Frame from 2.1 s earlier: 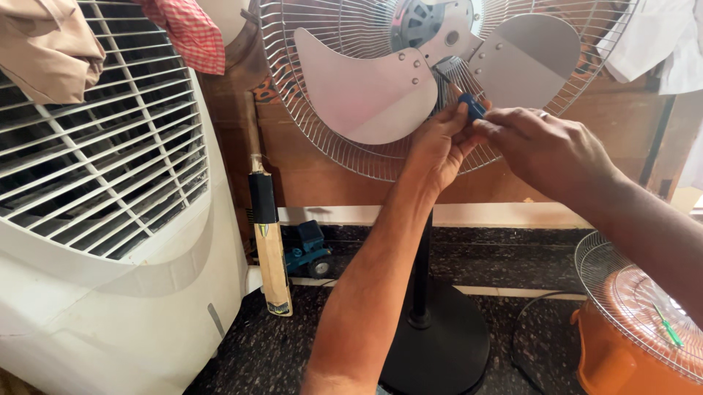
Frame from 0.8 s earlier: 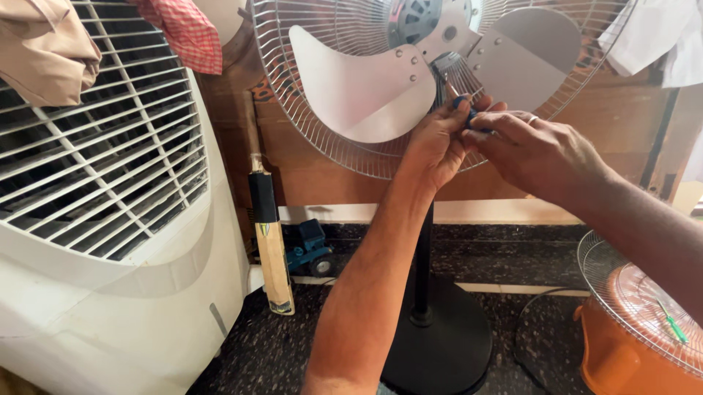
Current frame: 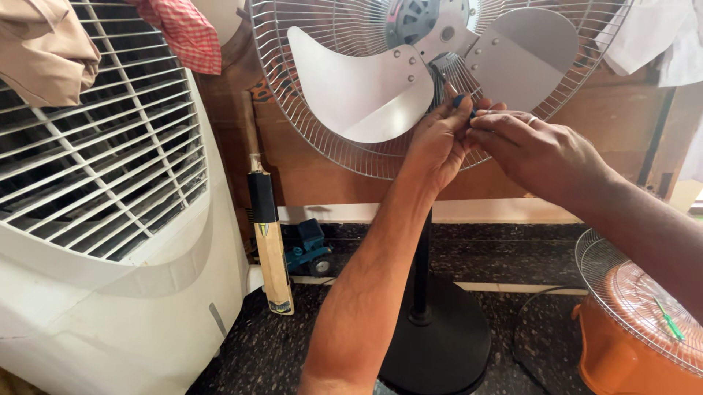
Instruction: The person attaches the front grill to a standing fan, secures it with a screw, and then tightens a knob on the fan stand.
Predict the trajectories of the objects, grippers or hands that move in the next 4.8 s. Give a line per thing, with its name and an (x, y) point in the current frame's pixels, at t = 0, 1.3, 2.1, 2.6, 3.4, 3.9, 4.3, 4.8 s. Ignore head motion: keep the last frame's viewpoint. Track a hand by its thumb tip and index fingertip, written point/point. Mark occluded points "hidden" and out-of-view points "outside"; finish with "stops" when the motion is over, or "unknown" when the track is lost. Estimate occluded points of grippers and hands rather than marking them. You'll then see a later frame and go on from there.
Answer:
blue-handled screwdriver: (456, 97) (462, 99) (464, 92) (457, 93) (456, 93) (462, 83) (464, 93) (460, 82)
left hand: (463, 100)/(481, 102) (457, 93)/(470, 97) (456, 92)/(466, 93) (462, 104)/(468, 102) (457, 112)/(473, 122) (334, 115)/(258, 101) (364, 146)/(323, 119) (369, 159)/(314, 149)
right hand: (496, 147)/(472, 132) (470, 133)/(495, 111) (460, 120)/(502, 111) (475, 127)/(485, 96) (476, 130)/(476, 103) (496, 112)/(486, 82) (480, 118)/(460, 84) (473, 101)/(470, 83)

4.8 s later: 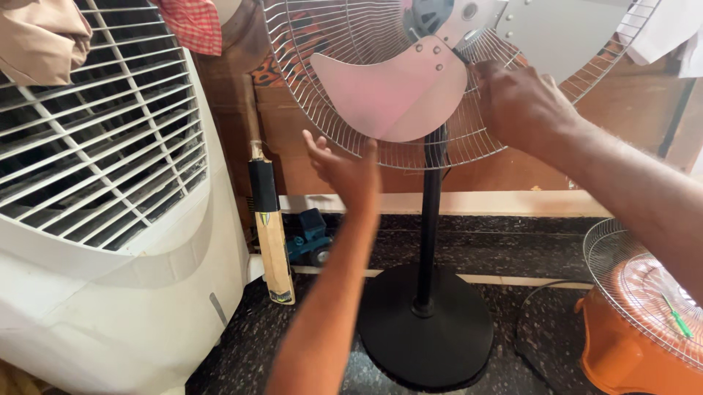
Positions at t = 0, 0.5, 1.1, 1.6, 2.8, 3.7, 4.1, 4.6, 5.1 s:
left hand: (375, 149)/(317, 137) (385, 123)/(394, 126) (363, 144)/(306, 144) (388, 155)/(368, 119) stops
right hand: (489, 86)/(484, 67) (492, 102)/(474, 65) (492, 108)/(477, 66) (491, 105)/(474, 65) (500, 91)/(483, 58) (497, 88)/(479, 52) (488, 90)/(478, 63) (487, 94)/(474, 62) (497, 91)/(477, 62)

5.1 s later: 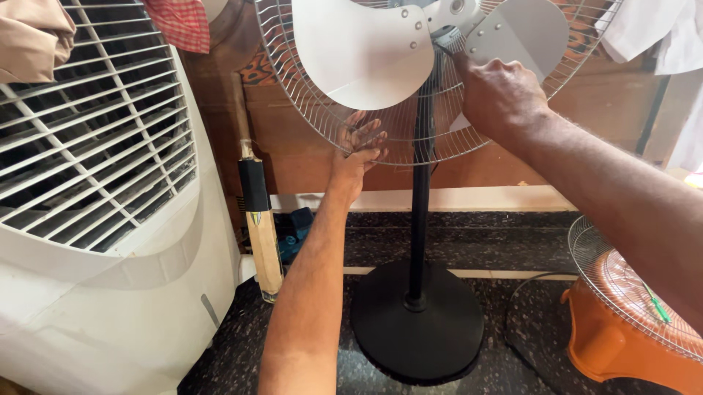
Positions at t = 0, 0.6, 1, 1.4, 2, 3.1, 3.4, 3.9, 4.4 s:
left hand: (377, 152)/(362, 114) (389, 154)/(369, 125) (437, 174)/(409, 138) (437, 157)/(416, 139) (441, 158)/(430, 149) stops
right hand: (482, 84)/(461, 56) (479, 87)/(457, 49) (475, 89)/(462, 60) (469, 86)/(455, 58) (464, 88)/(448, 54) (478, 89)/(460, 52) (472, 86)/(450, 51) (473, 87)/(456, 48) (477, 90)/(459, 44)

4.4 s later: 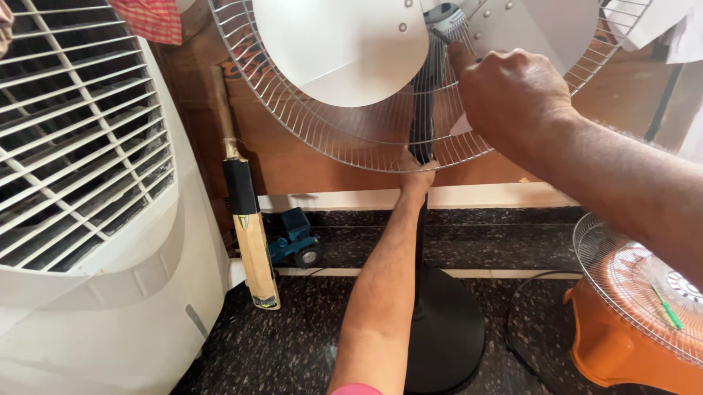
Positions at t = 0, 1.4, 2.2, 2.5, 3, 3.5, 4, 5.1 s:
blue-handled screwdriver: (459, 49) (457, 87) (419, 200) (415, 207) (384, 213) (368, 225) (368, 200) (408, 200)
left hand: (436, 162)/(425, 150) (428, 187)/(407, 161) (435, 219)/(430, 187) (428, 212)/(427, 180) (400, 209)/(393, 226) (377, 228)/(381, 225) (384, 208)/(384, 198) (430, 208)/(421, 191)
right hand: (486, 89)/(465, 34) (464, 106)/(466, 86) (421, 198)/(422, 191) (414, 201)/(419, 196) (417, 207)/(419, 203) (428, 205)/(440, 192) (413, 179)/(433, 151) (400, 159)/(411, 166)

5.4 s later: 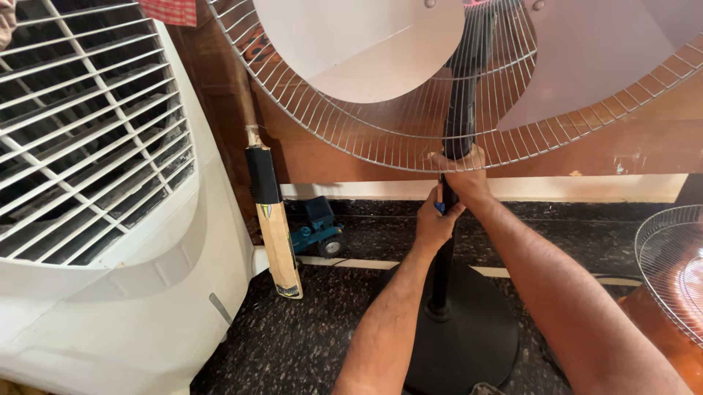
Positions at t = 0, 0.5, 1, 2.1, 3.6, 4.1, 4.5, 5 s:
blue-handled screwdriver: (439, 196) (443, 193) (442, 193) (446, 200) (447, 217) (456, 225) (454, 225) (462, 219)
left hand: (464, 204)/(451, 182) (468, 197)/(451, 184) (470, 203)/(450, 176) (469, 203)/(452, 192) (461, 239)/(454, 209) (466, 233)/(457, 206) (459, 231)/(441, 207) (459, 222)/(436, 210)
right hand: (432, 156)/(441, 162) (433, 153)/(443, 156) (434, 149)/(453, 146) (431, 142)/(444, 141) (430, 155)/(447, 153) (435, 152)/(448, 151) (428, 147)/(437, 145) (427, 153)/(435, 141)

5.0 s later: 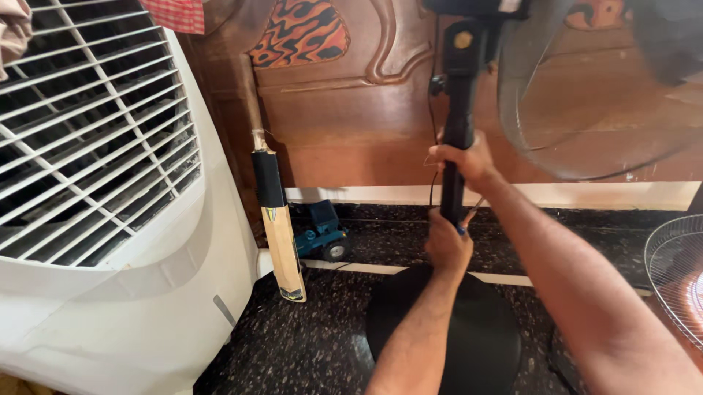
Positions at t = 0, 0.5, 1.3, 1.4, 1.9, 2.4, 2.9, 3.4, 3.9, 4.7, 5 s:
blue-handled screwdriver: (468, 218) (476, 222) (477, 227) (477, 225) (475, 225) (477, 224) (473, 219) (461, 205) (474, 198) stops
black standing fan with wire guard: (458, 127) (468, 132) (480, 133) (477, 134) (474, 133) (475, 132) (475, 134) (470, 135) (476, 133) (464, 137) (464, 132)
left hand: (465, 221)/(442, 209) (472, 226)/(448, 210) (481, 223)/(455, 214) (480, 223)/(454, 213) (476, 227)/(453, 212) (476, 229)/(453, 211) (475, 230)/(454, 208) (468, 217)/(448, 190) (486, 210)/(465, 174) (476, 212)/(450, 192) (475, 209)/(449, 190)
right hand: (433, 151)/(441, 139) (443, 152)/(450, 139) (454, 152)/(466, 155) (453, 153)/(464, 155) (449, 154)/(459, 155) (448, 156)/(458, 158) (467, 182)/(485, 155) (464, 170)/(488, 144) (449, 111)/(469, 120) (444, 119)/(452, 125) (443, 117)/(452, 123)

